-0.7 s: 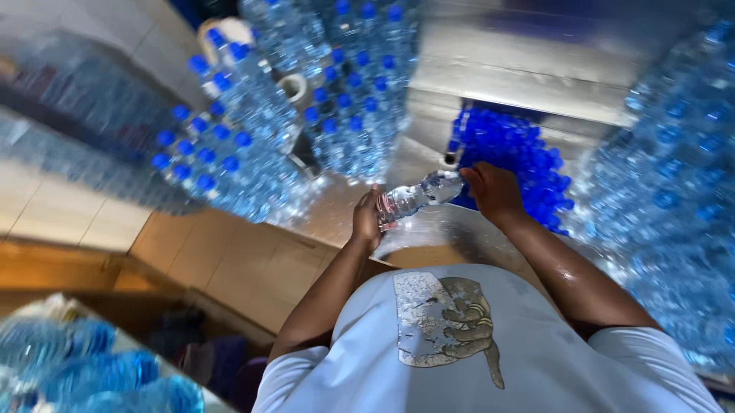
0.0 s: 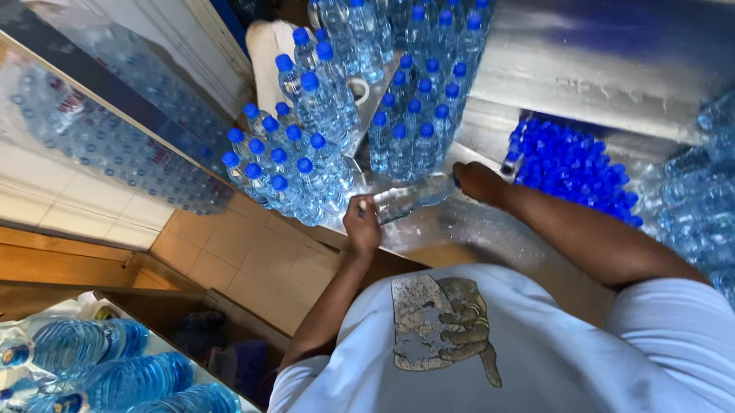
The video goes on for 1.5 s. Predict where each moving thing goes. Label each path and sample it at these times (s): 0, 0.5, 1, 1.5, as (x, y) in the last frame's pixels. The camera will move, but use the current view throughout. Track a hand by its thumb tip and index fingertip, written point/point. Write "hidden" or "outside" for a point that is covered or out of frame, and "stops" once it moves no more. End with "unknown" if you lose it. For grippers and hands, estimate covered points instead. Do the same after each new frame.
clear water bottle with blue cap: (411, 197) (376, 171) (371, 157) (371, 157)
left hand: (373, 200)/(374, 205) (393, 210)/(396, 200) (407, 193)/(413, 184) (462, 202)/(469, 199)
right hand: (454, 173)/(459, 177) (366, 152)/(374, 140) (496, 165)/(499, 156) (598, 213)/(609, 222)

